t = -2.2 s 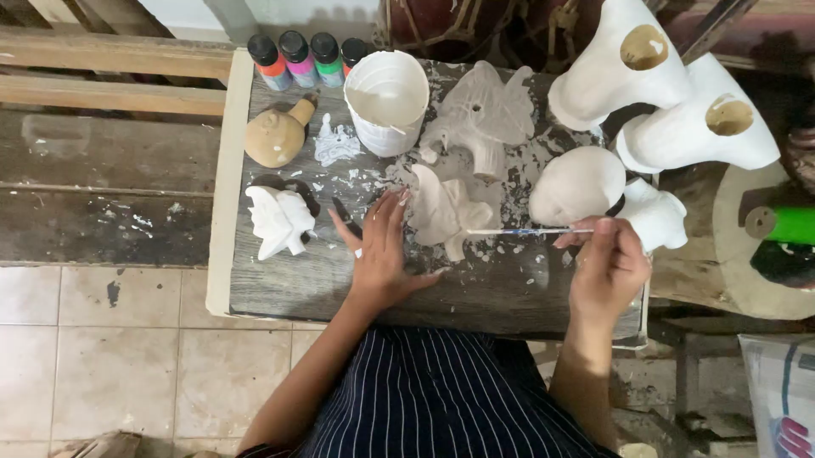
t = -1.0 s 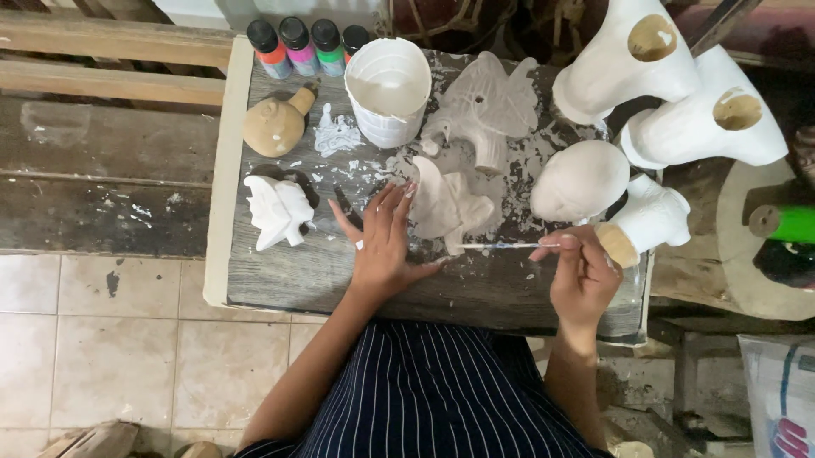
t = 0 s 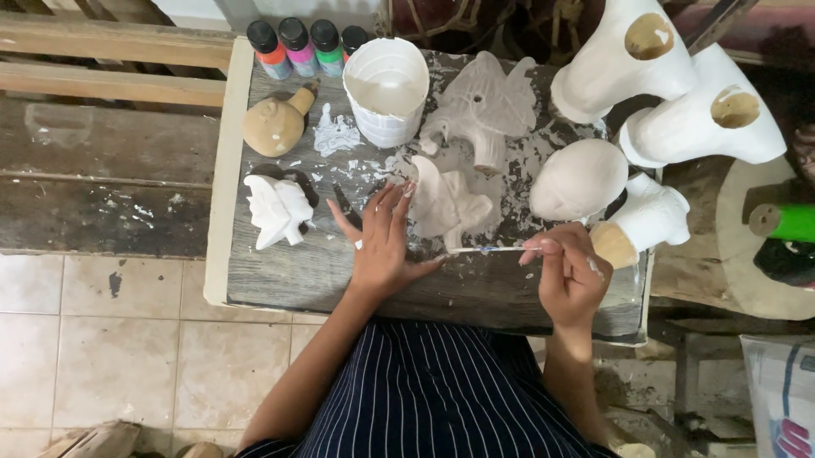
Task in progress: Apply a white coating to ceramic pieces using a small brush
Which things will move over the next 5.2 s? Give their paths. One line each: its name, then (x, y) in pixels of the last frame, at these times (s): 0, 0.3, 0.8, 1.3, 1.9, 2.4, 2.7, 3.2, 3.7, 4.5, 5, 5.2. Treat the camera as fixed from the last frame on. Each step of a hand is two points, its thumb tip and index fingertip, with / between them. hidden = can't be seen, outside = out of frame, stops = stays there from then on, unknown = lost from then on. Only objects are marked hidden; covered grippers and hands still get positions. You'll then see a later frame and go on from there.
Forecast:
small thin paintbrush: (504, 249) (503, 250) (513, 233) (517, 235) (518, 235) (509, 241) (506, 239) (492, 237) (497, 239) (501, 231) (496, 226) (492, 222)
right hand: (549, 235)/(529, 248) (548, 234)/(530, 251) (575, 229)/(550, 239) (574, 228)/(549, 242) (575, 232)/(550, 246) (562, 231)/(540, 245) (550, 237)/(530, 244) (532, 238)/(514, 241) (537, 242)/(517, 244) (543, 234)/(525, 238) (532, 220)/(510, 227) (525, 221)/(508, 225)

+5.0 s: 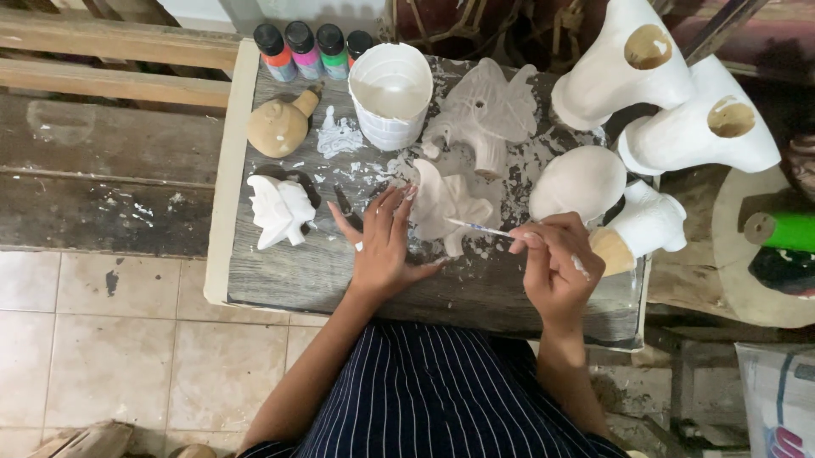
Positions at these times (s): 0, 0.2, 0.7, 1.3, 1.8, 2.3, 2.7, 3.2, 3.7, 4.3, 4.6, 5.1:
small thin paintbrush: (497, 232) (493, 227) (506, 236) (507, 237) (508, 237) (500, 224) (498, 218) (521, 124) (394, 91) (545, 173) (513, 213) (511, 210)
left hand: (453, 273)/(414, 190) (454, 271)/(414, 190) (449, 267)/(411, 194) (455, 271)/(414, 191) (451, 271)/(412, 191) (452, 266)/(413, 190) (446, 262)/(409, 192) (445, 270)/(409, 190) (444, 258)/(389, 185) (443, 262)/(390, 188) stops
right hand: (532, 226)/(511, 232) (525, 226)/(509, 230) (544, 231)/(524, 237) (545, 234)/(526, 241) (542, 231)/(528, 240) (542, 222)/(524, 231) (541, 216)/(520, 224) (605, 142)/(574, 137) (392, 78)/(397, 84) (642, 154)/(611, 170) (586, 201)/(560, 213) (572, 196)/(544, 211)

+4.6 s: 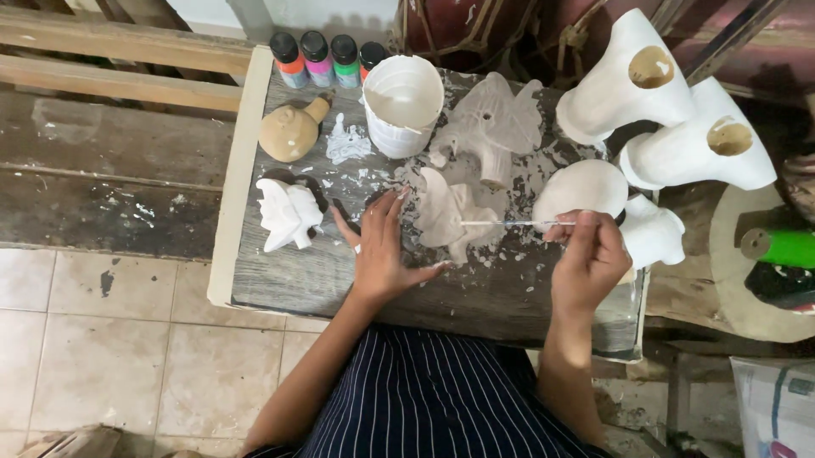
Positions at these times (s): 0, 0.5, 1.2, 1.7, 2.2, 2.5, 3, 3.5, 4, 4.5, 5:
small thin paintbrush: (520, 223) (518, 220) (519, 215) (512, 205) (504, 195) (511, 208) (510, 209) (516, 216) (522, 227) (507, 225) (500, 225)
right hand: (592, 212)/(566, 223) (579, 207)/(550, 221) (587, 203)/(561, 217) (574, 197)/(546, 211) (559, 190)/(531, 202) (571, 191)/(543, 208) (566, 198)/(541, 214) (575, 201)/(548, 218) (586, 208)/(557, 226) (566, 218)/(542, 232) (548, 219)/(524, 232)

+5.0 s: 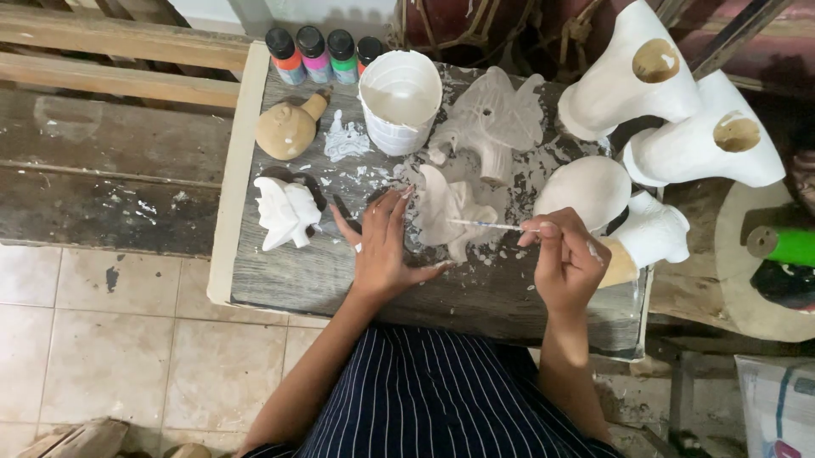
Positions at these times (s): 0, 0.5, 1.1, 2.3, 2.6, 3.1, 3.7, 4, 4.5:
small thin paintbrush: (498, 225) (509, 216) (514, 220) (517, 218) (514, 208) (517, 196) (517, 204) (525, 202) (527, 202)
right hand: (546, 219)/(522, 232) (568, 208)/(540, 224) (573, 208)/(547, 224) (576, 206)/(548, 222) (569, 204)/(543, 217) (577, 193)/(548, 205) (578, 197)/(549, 209) (584, 198)/(552, 206) (591, 200)/(558, 210)

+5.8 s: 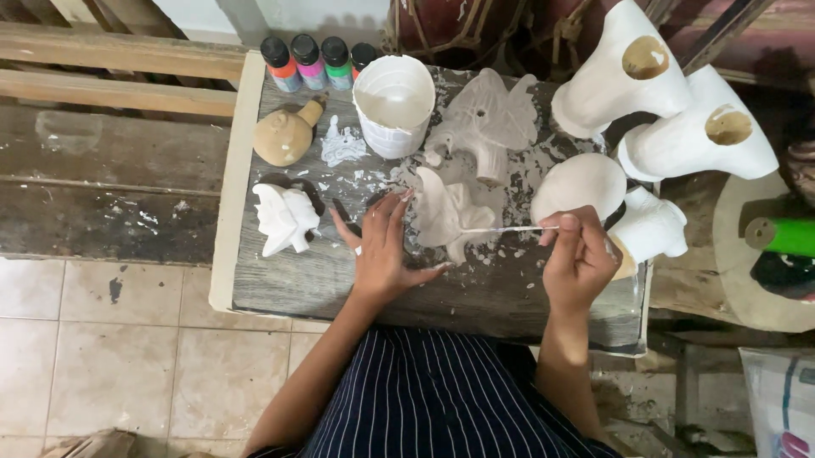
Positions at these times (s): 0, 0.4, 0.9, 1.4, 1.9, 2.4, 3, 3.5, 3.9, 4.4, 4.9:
small thin paintbrush: (514, 229) (522, 231) (521, 226) (526, 222) (427, 93) (410, 92) (551, 207) (527, 227) (525, 219) (530, 230) (529, 223)
right hand: (570, 213)/(543, 230) (582, 216)/(553, 234) (581, 213)/(550, 232) (593, 207)/(562, 224) (459, 72)/(451, 77) (415, 79)/(416, 86) (636, 204)/(610, 210) (596, 222)/(568, 235) (596, 218)/(567, 228) (600, 218)/(573, 233) (601, 214)/(573, 224)

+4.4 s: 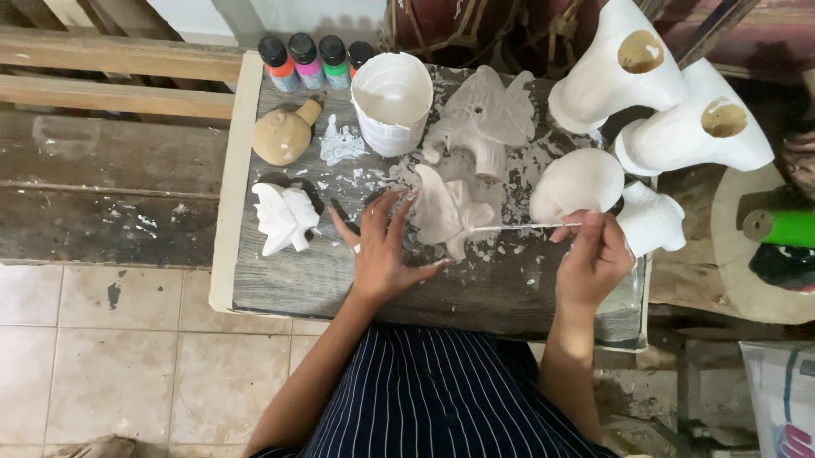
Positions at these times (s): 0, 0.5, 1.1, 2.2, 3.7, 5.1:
small thin paintbrush: (530, 226) (529, 219) (522, 210) (525, 216) (539, 224) (534, 212)

